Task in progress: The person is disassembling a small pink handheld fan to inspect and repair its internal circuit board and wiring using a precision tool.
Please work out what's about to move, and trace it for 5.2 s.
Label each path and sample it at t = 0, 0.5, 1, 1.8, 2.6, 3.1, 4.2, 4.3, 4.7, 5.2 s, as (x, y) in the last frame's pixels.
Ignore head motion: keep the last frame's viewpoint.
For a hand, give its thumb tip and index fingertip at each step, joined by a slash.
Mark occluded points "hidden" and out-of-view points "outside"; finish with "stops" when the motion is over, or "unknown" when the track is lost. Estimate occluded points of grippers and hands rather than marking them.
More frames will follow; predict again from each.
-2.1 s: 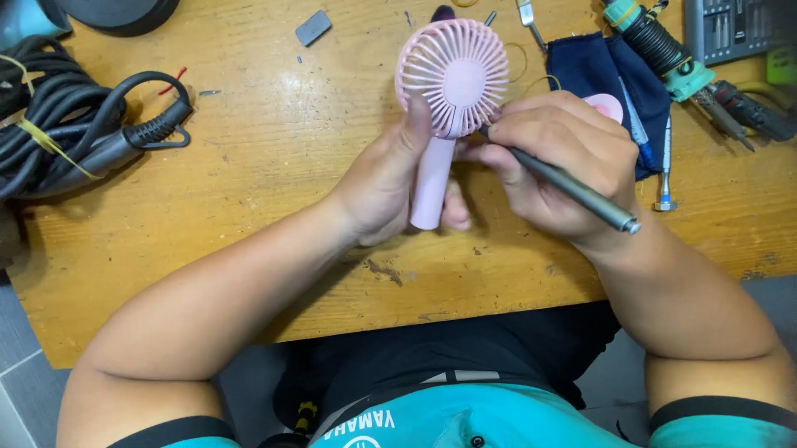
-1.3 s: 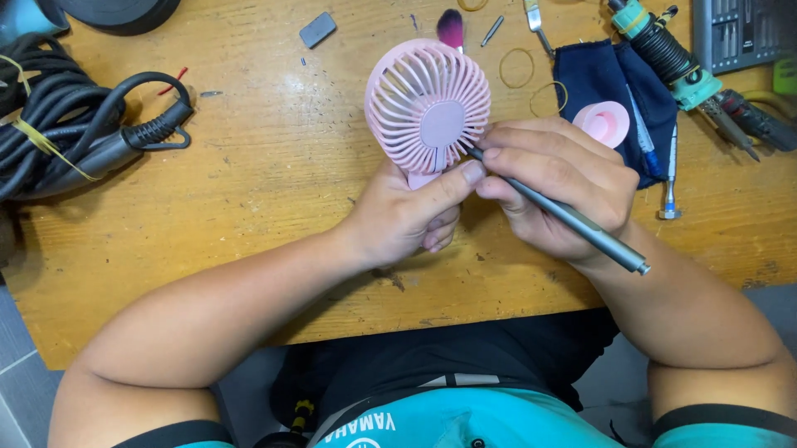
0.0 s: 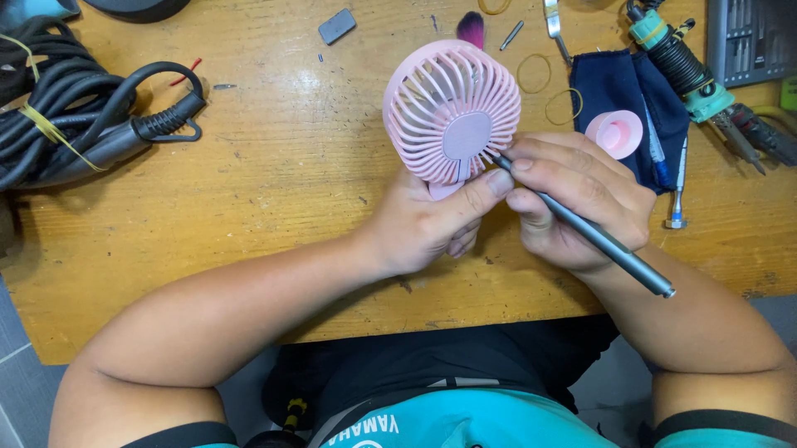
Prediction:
pink handheld fan: (451, 127) (444, 125) (443, 132) (447, 133) (484, 105) (497, 115) (497, 123) (492, 123) (476, 137) (473, 145)
gray precision screwdriver: (583, 224) (583, 229) (581, 239) (594, 232) (596, 219) (588, 214) (584, 228) (574, 228) (553, 230) (547, 236)
left hand: (500, 183)/(488, 226) (500, 183)/(495, 210) (498, 187)/(490, 220) (494, 180)/(486, 202) (439, 119)/(509, 150) (452, 123)/(516, 158) (454, 115)/(502, 114) (445, 115)/(503, 139) (441, 96)/(509, 157) (438, 100)/(511, 135)
right hand: (508, 196)/(514, 164) (507, 202)/(517, 170) (504, 203)/(513, 175) (502, 192)/(508, 169) (527, 197)/(540, 173) (519, 193)/(532, 168) (523, 210)/(525, 185) (518, 211)/(517, 189) (493, 217)/(498, 194) (485, 213)/(488, 199)

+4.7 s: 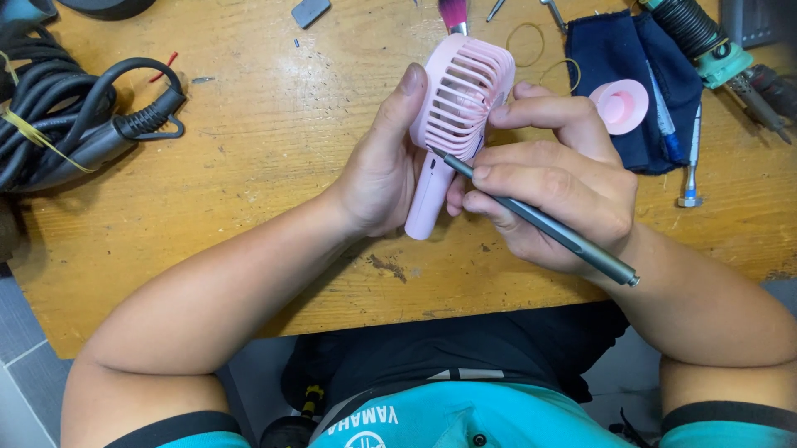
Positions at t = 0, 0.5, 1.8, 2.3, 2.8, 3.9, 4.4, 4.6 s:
pink handheld fan: (453, 118) (453, 127) (443, 102) (457, 169) (464, 184) (464, 200) stops
gray precision screwdriver: (536, 215) (530, 222) (559, 239) (686, 213) (687, 169) (661, 78) stops
left hand: (412, 75)/(491, 138) (411, 80)/(495, 114) (394, 68)/(479, 87) (421, 113)/(515, 133) (444, 116)/(521, 159) (465, 125)/(518, 177) (469, 122)/(521, 173) (472, 119)/(517, 184)
right hand: (472, 203)/(476, 178) (464, 199)/(466, 184) (488, 220)/(500, 198) (602, 198)/(615, 156) (580, 155)/(594, 119) (556, 91)/(557, 102) (556, 90)/(552, 102) (549, 100)/(551, 101)

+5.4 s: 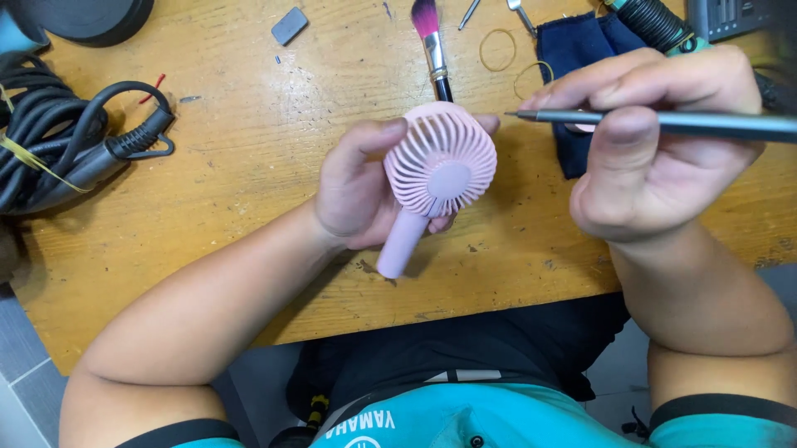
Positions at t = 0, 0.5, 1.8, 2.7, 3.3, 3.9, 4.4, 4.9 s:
pink handheld fan: (435, 173) (434, 175) (443, 186) (448, 195) (449, 192) (423, 169) (427, 170) (412, 140)
gray precision screwdriver: (660, 122) (644, 128) (646, 131) (639, 137) (652, 124) (619, 107) (596, 57) (621, 100)
left hand: (403, 131)/(490, 128) (400, 113)/(484, 117) (408, 140)/(484, 123) (411, 168)/(475, 127) (419, 157)/(487, 131) (393, 103)/(472, 118) (400, 97)/(482, 107) (353, 74)/(432, 53)
right hand: (624, 111)/(618, 84) (547, 126)/(555, 108) (536, 131)/(540, 116) (519, 143)/(525, 125) (547, 126)/(546, 121) (506, 129)/(521, 101) (523, 84)/(531, 73) (535, 112)/(563, 84)

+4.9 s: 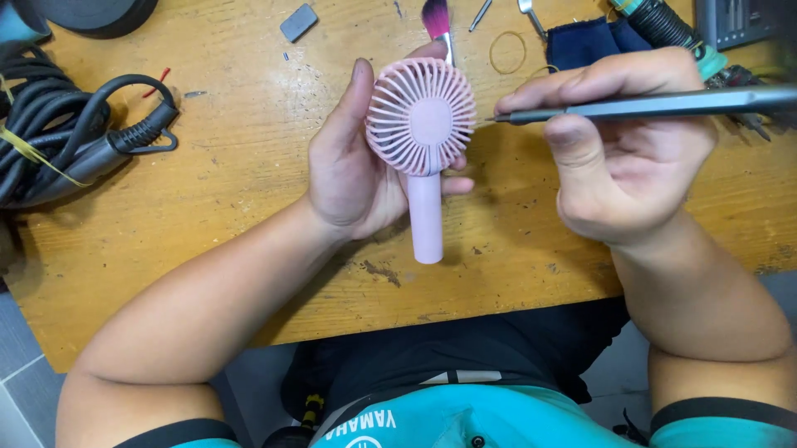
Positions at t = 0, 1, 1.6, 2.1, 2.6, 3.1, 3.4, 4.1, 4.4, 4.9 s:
pink handheld fan: (422, 139) (460, 147) (500, 132) (536, 94) (554, 88) (483, 158) (467, 130) (453, 126) (452, 122) (460, 138)
gray precision screwdriver: (641, 106) (555, 81) (601, 47) (639, 27) outside (575, 35) (665, 27) (591, 124) (589, 126) (508, 173)
round blue fan grille cover: hidden (412, 128) (463, 114) (448, 102) (414, 72) (413, 51) stops
translucent fan blade: hidden hidden hidden hidden (547, 64) (472, 144) (453, 116) (440, 114) (439, 111) (462, 129)
left hand: (366, 72)/(445, 52) (446, 139)/(442, 87) (474, 172)/(452, 58) (464, 163)/(436, 54) (439, 118)/(413, 39) (472, 165)/(459, 73) (453, 139)/(431, 72) (432, 116)/(423, 43) (431, 116)/(421, 39) (442, 132)/(443, 66)
right hand: (553, 115)/(582, 87) (467, 175)/(519, 132) (521, 137)/(547, 102) (564, 92)/(584, 60) (639, 42)/(606, 63) (535, 120)/(525, 103) (607, 63)/(590, 78) (518, 120)/(534, 100) (518, 116)/(530, 106) (472, 158)/(472, 112)

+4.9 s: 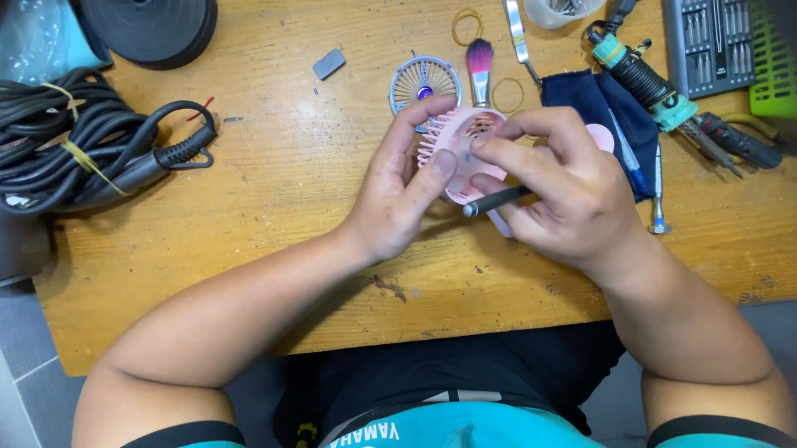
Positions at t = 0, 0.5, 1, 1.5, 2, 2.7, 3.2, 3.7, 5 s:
pink handheld fan: (467, 164) (463, 190) (454, 189) (452, 189) (454, 189) (412, 160) (436, 167) (429, 170) (426, 156)
gray precision screwdriver: (508, 195) (501, 215) (491, 208) (484, 212) (484, 224) (721, 226) (528, 141) (510, 127) (578, 150)
round blue fan grille cover: (425, 91) (425, 91) (425, 91) (425, 91) (425, 91) (415, 54) (401, 2) stops
translucent fan blade: (468, 157) hidden hidden hidden hidden (626, 175) (522, 118) hidden (516, 136)
left hand: (451, 158)/(453, 104) (479, 178)/(494, 135) (473, 178)/(487, 137) (475, 196)/(477, 134) (485, 185)/(491, 137) (404, 112)/(415, 95) (426, 126)/(467, 105) (407, 117)/(465, 115) (376, 85)/(461, 127)
right hand: (477, 182)/(477, 143) (498, 200)/(483, 176) (466, 199)/(474, 171) (456, 194)/(472, 177) (453, 201)/(471, 189) (584, 190)/(617, 147) (509, 149)/(533, 102) (498, 126)/(497, 118) (558, 154)/(534, 166)

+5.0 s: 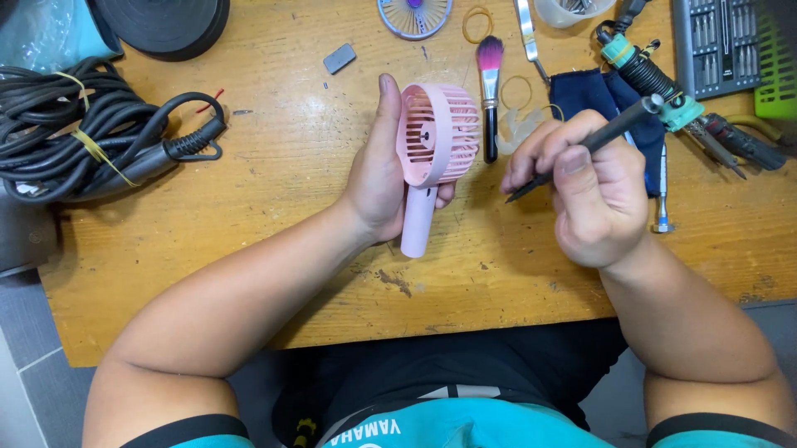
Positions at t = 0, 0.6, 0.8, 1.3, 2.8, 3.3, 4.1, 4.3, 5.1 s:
pink handheld fan: (435, 152) (475, 108) (495, 74) (452, 78) (451, 90) (452, 101) (470, 105) (465, 101) (421, 69)
gray precision screwdriver: (588, 147) (535, 156) (555, 148) (623, 135) (623, 161) (626, 176) (545, 195) (556, 191) (605, 186)
left hand: (388, 80)/(469, 124) (432, 135)/(501, 118) (497, 171)/(512, 121) (462, 149)/(479, 114) (447, 149)/(473, 138) (448, 143)/(447, 186) (451, 149)/(471, 166) (443, 148)/(467, 153) (450, 141)/(447, 93)
right hand: (568, 150)/(543, 163) (473, 206)/(515, 187) (482, 183)/(531, 167) (663, 123)/(578, 122) (607, 146)/(568, 131) (597, 177)/(573, 151) (509, 199)/(519, 201) (521, 202)/(521, 204) (543, 183)/(549, 157)

